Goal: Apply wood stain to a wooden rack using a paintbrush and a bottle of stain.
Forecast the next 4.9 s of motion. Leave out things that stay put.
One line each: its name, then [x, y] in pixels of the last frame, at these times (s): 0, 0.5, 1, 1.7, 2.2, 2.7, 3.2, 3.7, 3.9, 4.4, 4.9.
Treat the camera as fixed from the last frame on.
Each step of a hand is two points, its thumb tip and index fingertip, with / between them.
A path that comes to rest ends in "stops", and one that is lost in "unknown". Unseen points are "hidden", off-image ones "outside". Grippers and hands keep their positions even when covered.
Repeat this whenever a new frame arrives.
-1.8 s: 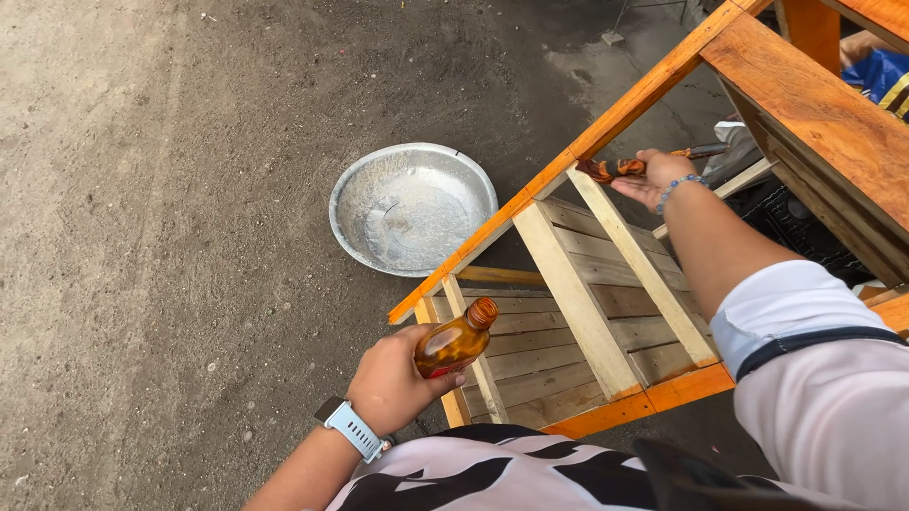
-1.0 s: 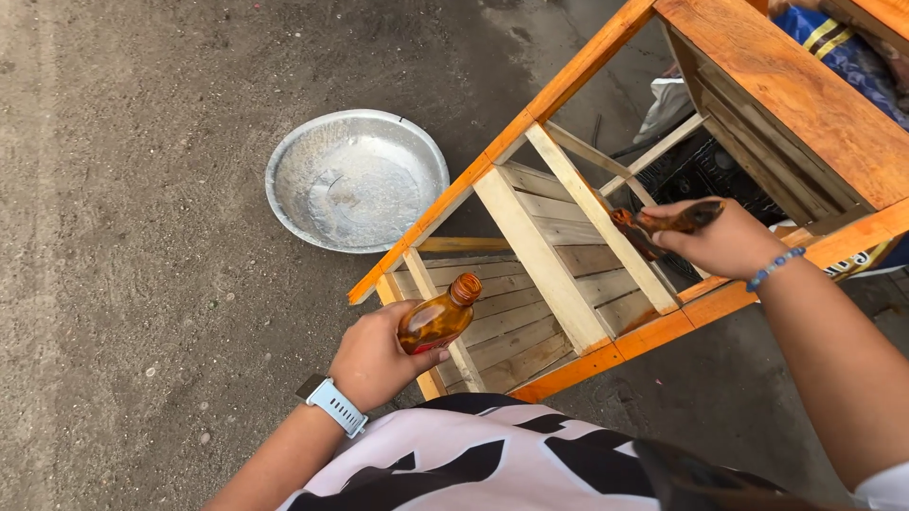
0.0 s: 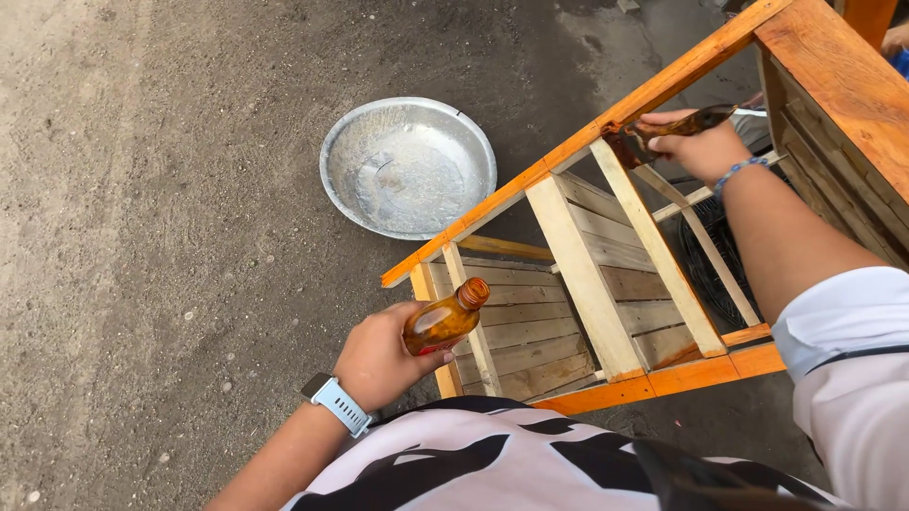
amber glass stain bottle: [443, 321] [450, 323] [463, 328] [458, 328] [463, 328] [462, 326] [468, 324] [471, 320] [472, 325] stops
stained paintbrush: [660, 133] [722, 204] [722, 260] [733, 272] [724, 287] [744, 303] [810, 287] [819, 279] [809, 275] [792, 258] [819, 300]
left hand: [453, 358]/[435, 316] [456, 361]/[441, 314] [465, 369]/[452, 321] [462, 368]/[450, 321] [458, 366]/[453, 317] [457, 365]/[452, 319] [460, 361]/[455, 311] stops
right hand: [650, 143]/[641, 119] [731, 205]/[705, 191] [741, 253]/[714, 250] [747, 277]/[721, 271] [734, 299]/[715, 303] [744, 316]/[747, 315] [805, 303]/[823, 292] [838, 306]/[831, 281] [833, 296]/[834, 278] [803, 289]/[824, 282] [788, 299]/[791, 286]

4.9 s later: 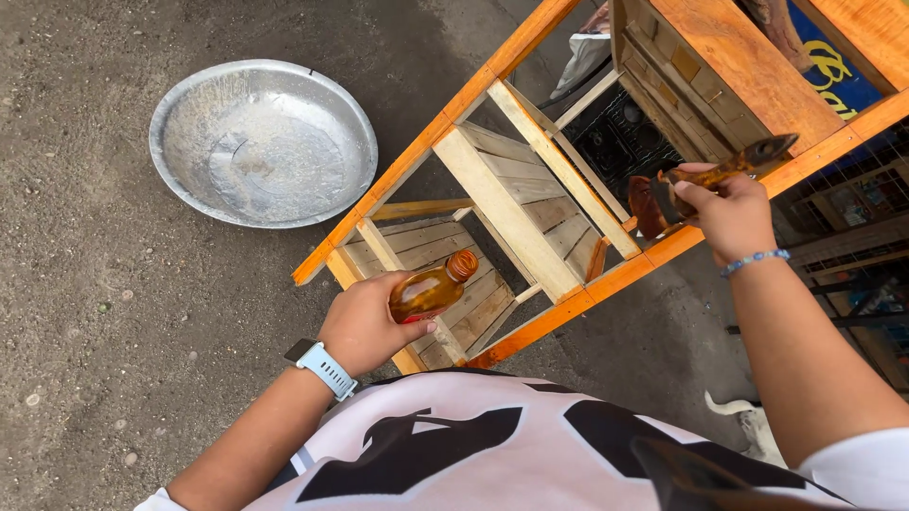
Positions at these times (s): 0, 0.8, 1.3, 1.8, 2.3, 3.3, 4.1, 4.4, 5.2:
amber glass stain bottle: [429, 292] [439, 300] [445, 300] [447, 295] [455, 299] [457, 310] [454, 291] [463, 294] [487, 251]
stained paintbrush: [693, 185] [593, 205] [512, 110] [576, 182] [653, 293] [521, 114] [627, 257] [642, 273] [612, 252]
left hand: [434, 328]/[414, 281] [450, 337]/[427, 293] [465, 333]/[434, 295] [466, 329]/[439, 290] [469, 337]/[444, 294] [482, 340]/[443, 303] [465, 329]/[443, 287] [471, 331]/[452, 282] [484, 295]/[460, 251]
right hand: [673, 190]/[672, 179] [597, 231]/[575, 219] [517, 131]/[502, 122] [577, 208]/[561, 195] [652, 318]/[634, 298] [518, 121]/[513, 121] [620, 281]/[608, 261] [635, 291]/[627, 270] [653, 245]/[616, 227]

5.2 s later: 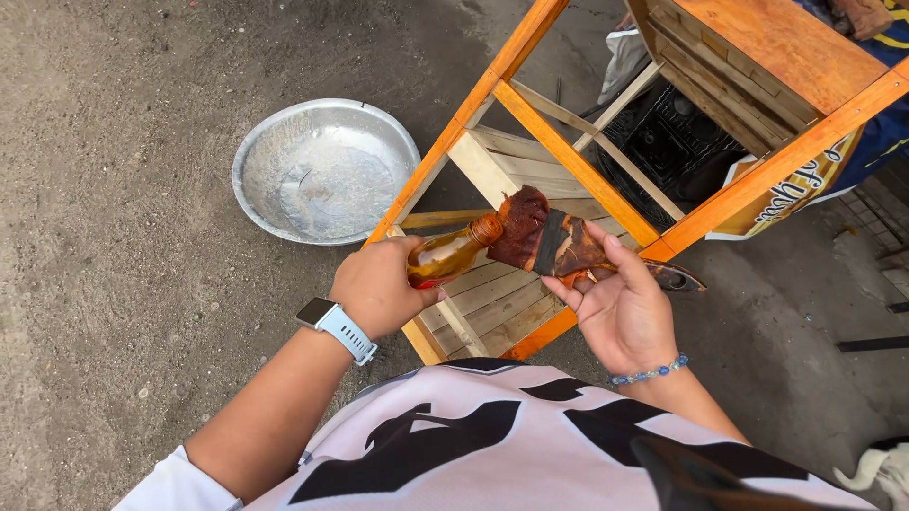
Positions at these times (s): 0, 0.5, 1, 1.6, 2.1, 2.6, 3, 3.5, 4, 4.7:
amber glass stain bottle: [449, 254] [460, 253] [453, 259] [455, 252] [481, 247] [430, 290] [415, 313] [417, 320] stops
stained paintbrush: [575, 250] [569, 271] [548, 278] [556, 273] [605, 247] [644, 227] [629, 237] [623, 237] [615, 227] [598, 236]
left hand: [444, 297]/[425, 255] [414, 272]/[412, 258] [403, 286]/[400, 262] [410, 262]/[409, 252] [470, 289]/[457, 248] [428, 330]/[414, 294] [416, 351]/[401, 318] [418, 359]/[404, 323] stops
right hand: [615, 240]/[582, 224] [586, 264]/[563, 245] [574, 274]/[546, 259] [585, 268]/[561, 255] [638, 242]/[608, 227] [632, 222]/[632, 216] [613, 226]/[619, 233] [611, 224]/[615, 230] [601, 217]/[629, 231] [574, 232]/[613, 234]

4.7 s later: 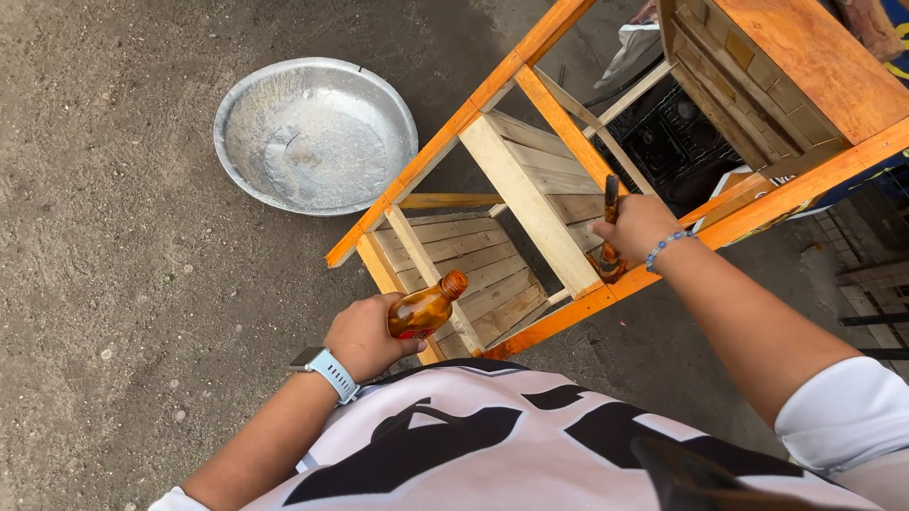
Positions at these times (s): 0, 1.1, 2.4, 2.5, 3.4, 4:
amber glass stain bottle: [423, 309] [422, 312] [418, 320] [418, 322] [419, 328] [416, 331]
stained paintbrush: [611, 233] [550, 133] [567, 157] [566, 151] [555, 136] [550, 117]
left hand: [422, 349]/[409, 308] [433, 349]/[408, 315] [434, 355]/[403, 320] [436, 357]/[404, 326] [440, 360]/[403, 327] [442, 361]/[402, 332]
right hand: [588, 226]/[626, 231] [538, 127]/[543, 127] [599, 149]/[582, 150] [592, 147]/[574, 149] [570, 138]/[561, 128] [571, 127]/[556, 126]

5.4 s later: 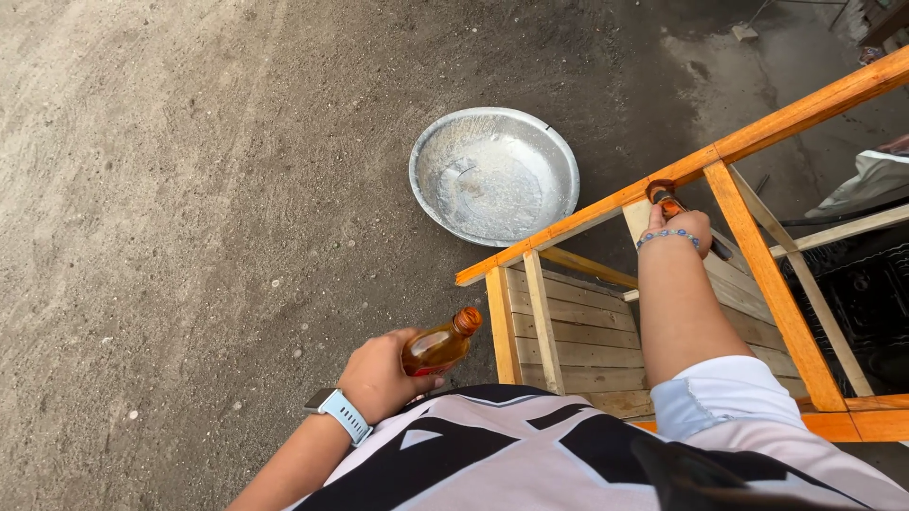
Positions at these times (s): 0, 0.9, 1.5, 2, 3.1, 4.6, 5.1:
amber glass stain bottle: [438, 346] [425, 320] [433, 322] [437, 320] [425, 319] [439, 322] [430, 314]
stained paintbrush: [677, 213] [634, 292] [619, 434] [609, 343] [622, 239] [597, 407] [616, 400]
left hand: [442, 384]/[428, 341] [419, 357]/[417, 312] [421, 357]/[431, 315] [426, 356]/[428, 315] [430, 355]/[417, 315] [426, 355]/[436, 316] [421, 350]/[424, 311]
right hand: [703, 220]/[680, 219] [633, 309]/[628, 287] [603, 466]/[598, 437] [594, 370]/[585, 348] [609, 256]/[599, 246] [577, 423]/[576, 408] [599, 414]/[593, 402]

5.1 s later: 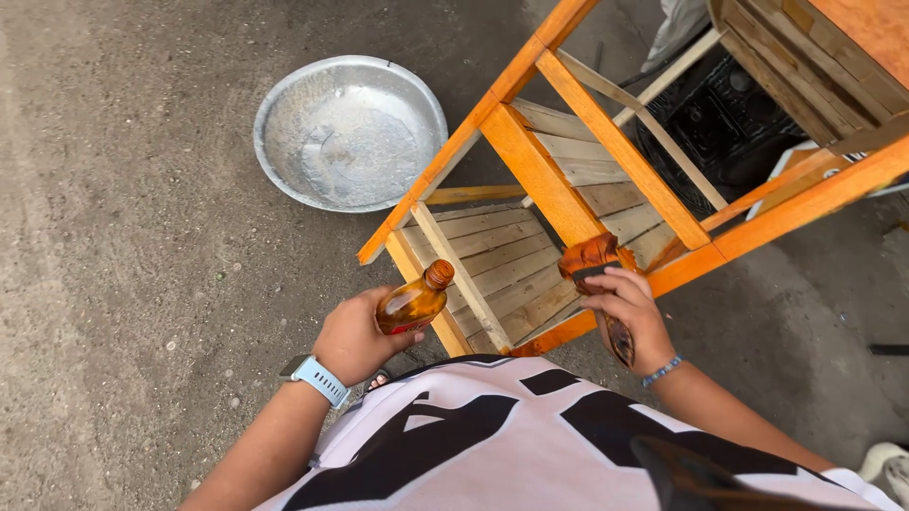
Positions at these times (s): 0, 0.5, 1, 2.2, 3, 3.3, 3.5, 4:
amber glass stain bottle: [413, 302] [415, 314] [404, 305] [467, 234] [450, 243] [423, 221] [421, 221] [447, 242]
stained paintbrush: [602, 292] [521, 137] [552, 198] [600, 238] [560, 236] [590, 240] [598, 257] [591, 219]
left hand: [423, 340]/[405, 303] [438, 345]/[408, 312] [422, 338]/[396, 301] [448, 281]/[433, 242] [427, 284]/[417, 249] [423, 269]/[401, 236] [422, 270]/[399, 237] [441, 290]/[420, 254]
right hand: [593, 311]/[585, 304] [514, 153]/[506, 151] [554, 225]/[539, 212] [619, 229]/[599, 205] [567, 236]/[557, 208] [613, 232]/[597, 234] [672, 191]/[613, 199] [668, 201]/[600, 198]

